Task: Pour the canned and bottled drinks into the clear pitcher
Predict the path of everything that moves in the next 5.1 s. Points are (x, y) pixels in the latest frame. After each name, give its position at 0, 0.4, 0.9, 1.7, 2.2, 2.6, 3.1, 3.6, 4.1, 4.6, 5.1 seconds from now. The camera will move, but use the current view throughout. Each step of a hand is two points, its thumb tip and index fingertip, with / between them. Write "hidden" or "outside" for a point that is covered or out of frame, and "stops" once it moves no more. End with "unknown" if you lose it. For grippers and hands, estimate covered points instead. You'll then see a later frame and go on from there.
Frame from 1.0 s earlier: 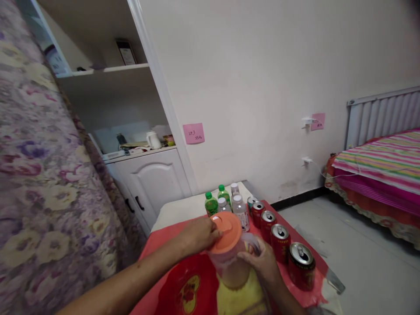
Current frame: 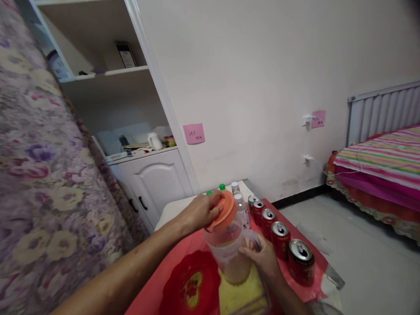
orange pitcher lid: (222, 212) (204, 218) (207, 218) (189, 218) (176, 296) (189, 308) (188, 305) (183, 301) stops
left hand: (220, 207)/(223, 202) (206, 215)/(208, 203) (208, 217)/(211, 207) (191, 215)/(191, 205) (173, 291)/(179, 277) (194, 308)/(194, 293) (183, 300)/(183, 293) outside (156, 299)/(160, 293) (158, 295)/(162, 292) (157, 295)/(161, 291)
right hand: (240, 248)/(248, 247) (240, 248)/(244, 241) (240, 249)/(244, 241) (243, 249)/(246, 241) (246, 251)/(250, 239) (247, 252)/(251, 241) (248, 253)/(252, 241) (252, 259)/(257, 242) (265, 269)/(266, 246) (291, 311)/outside (309, 279)/(314, 251)

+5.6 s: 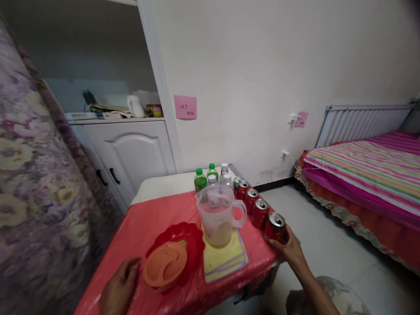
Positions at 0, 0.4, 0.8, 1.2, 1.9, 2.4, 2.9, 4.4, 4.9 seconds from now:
red can with black rim: (275, 228) (274, 229) (274, 230) (274, 231) (274, 231) (274, 232) (273, 231) (275, 199) (252, 163)
right hand: (270, 236)/(277, 220) (266, 234)/(279, 222) (266, 237)/(278, 221) (267, 236)/(278, 223) (266, 238)/(278, 223) (266, 238)/(278, 223) (264, 238)/(278, 223) (267, 207)/(276, 191) (249, 175)/(256, 156)

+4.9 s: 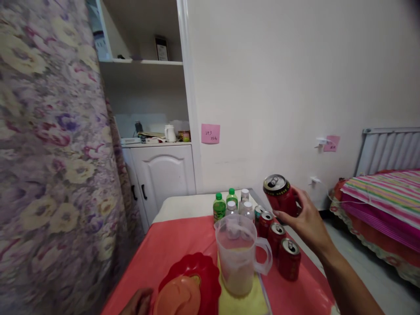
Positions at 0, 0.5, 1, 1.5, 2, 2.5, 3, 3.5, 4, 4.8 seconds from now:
red can with black rim: (280, 195) (266, 201) (257, 210) (254, 213) stops
right hand: (276, 206)/(283, 185) (268, 214)/(268, 190) (265, 223)/(258, 199) (265, 225)/(254, 201) (266, 226)/(251, 202) (266, 224)/(250, 201) (266, 223)/(249, 202) (266, 222)/(249, 202) (266, 222)/(250, 201) (269, 219)/(253, 200)

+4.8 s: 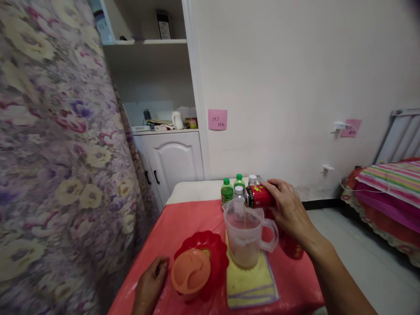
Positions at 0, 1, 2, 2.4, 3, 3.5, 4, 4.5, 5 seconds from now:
right hand: (276, 202)/(260, 183) (275, 202)/(259, 183) (276, 200)/(260, 184) (276, 201)/(259, 186) (274, 201)/(258, 186) (276, 203)/(259, 188) (276, 197)/(258, 184) (275, 191)/(256, 179) (268, 193)/(247, 183)

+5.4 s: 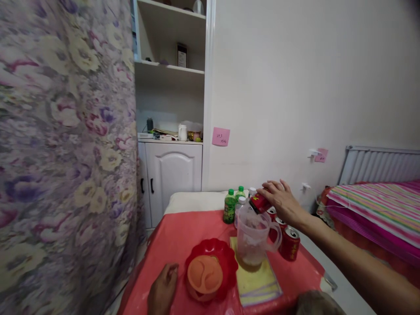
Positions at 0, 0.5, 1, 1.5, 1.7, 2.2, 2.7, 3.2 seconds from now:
red can with black rim: (261, 202) (261, 208) (262, 205) (263, 206) (263, 207) (263, 206) (269, 202) (269, 204)
right hand: (274, 200)/(257, 193) (271, 204)/(256, 198) (273, 203)/(258, 196) (275, 202)/(259, 195) (275, 202)/(260, 195) (277, 202)/(260, 195) (283, 207)/(268, 193) (281, 211)/(271, 193)

